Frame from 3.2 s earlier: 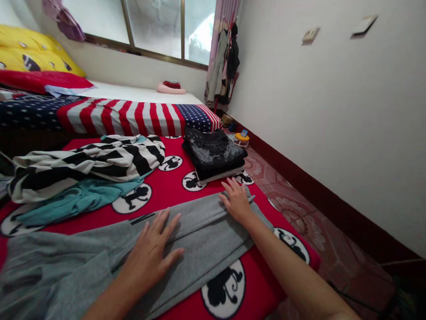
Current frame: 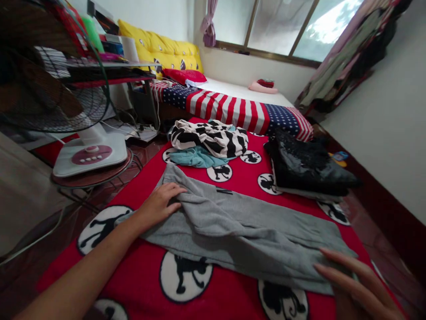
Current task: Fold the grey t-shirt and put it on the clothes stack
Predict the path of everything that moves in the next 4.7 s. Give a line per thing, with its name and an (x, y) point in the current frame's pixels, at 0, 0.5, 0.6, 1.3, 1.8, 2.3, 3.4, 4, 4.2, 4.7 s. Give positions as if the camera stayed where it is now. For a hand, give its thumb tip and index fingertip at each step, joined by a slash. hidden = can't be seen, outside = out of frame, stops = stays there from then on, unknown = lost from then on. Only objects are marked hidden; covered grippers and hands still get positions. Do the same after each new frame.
grey t-shirt: (230, 229) (228, 230) (228, 230) (227, 226) (229, 229) (231, 227) (234, 231) (234, 229) (239, 230) (225, 224)
left hand: (180, 202)/(187, 193) (183, 201)/(182, 198) (182, 198)/(181, 197) (180, 199)/(183, 196) (177, 189)/(177, 190) (191, 183)/(186, 183) (193, 209)/(199, 209) (193, 202)/(194, 189) (203, 202)/(204, 194) (235, 217)/(240, 204)

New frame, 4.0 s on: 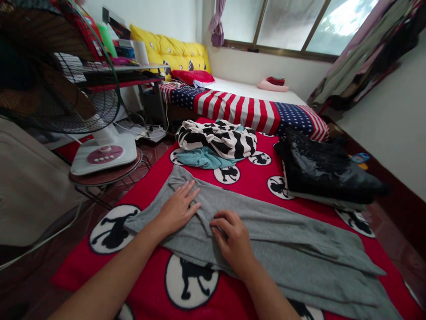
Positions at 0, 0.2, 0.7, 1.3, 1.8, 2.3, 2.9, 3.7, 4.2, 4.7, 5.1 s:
grey t-shirt: (243, 236) (248, 237) (230, 229) (225, 229) (226, 230) (228, 227) (221, 228) (234, 235) (219, 225) (192, 220) (191, 219)
left hand: (200, 204)/(202, 191) (211, 204)/(211, 197) (244, 222)/(249, 208) (246, 233)/(253, 212) (246, 235)/(255, 214) (236, 229)/(249, 215) (247, 235)/(255, 216) (251, 240)/(255, 215) (285, 265)/(266, 200) (181, 184)/(177, 178) (164, 188)/(165, 175)
right hand: (217, 228)/(211, 227) (217, 228)/(210, 226) (265, 220)/(259, 212) (321, 236)/(330, 237) (328, 238)/(330, 239) (226, 224)/(244, 197) (286, 232)/(301, 217) unknown

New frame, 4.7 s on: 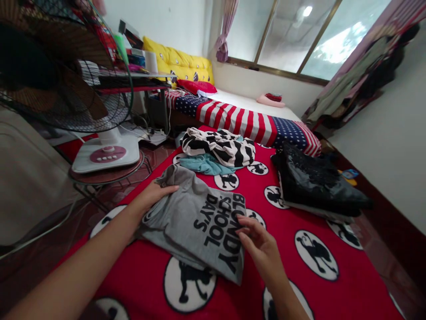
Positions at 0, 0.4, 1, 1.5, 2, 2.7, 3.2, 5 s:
grey t-shirt: (193, 222) (191, 221) (194, 222) (194, 223) (197, 224) (197, 221) (235, 204) hidden
left hand: (184, 187)/(179, 182) (166, 190)/(167, 178) (188, 220)/(186, 220) (202, 214)/(203, 193) (165, 220)/(167, 198) (140, 223)/(158, 212) (222, 144)/(225, 139) (192, 180)/(191, 180)
right hand: (241, 233)/(239, 224) (249, 230)/(245, 223) (232, 196)/(232, 197) (238, 199)/(237, 199) (248, 213)/(242, 199) (229, 239)/(220, 226) (277, 214)/(269, 212) unknown

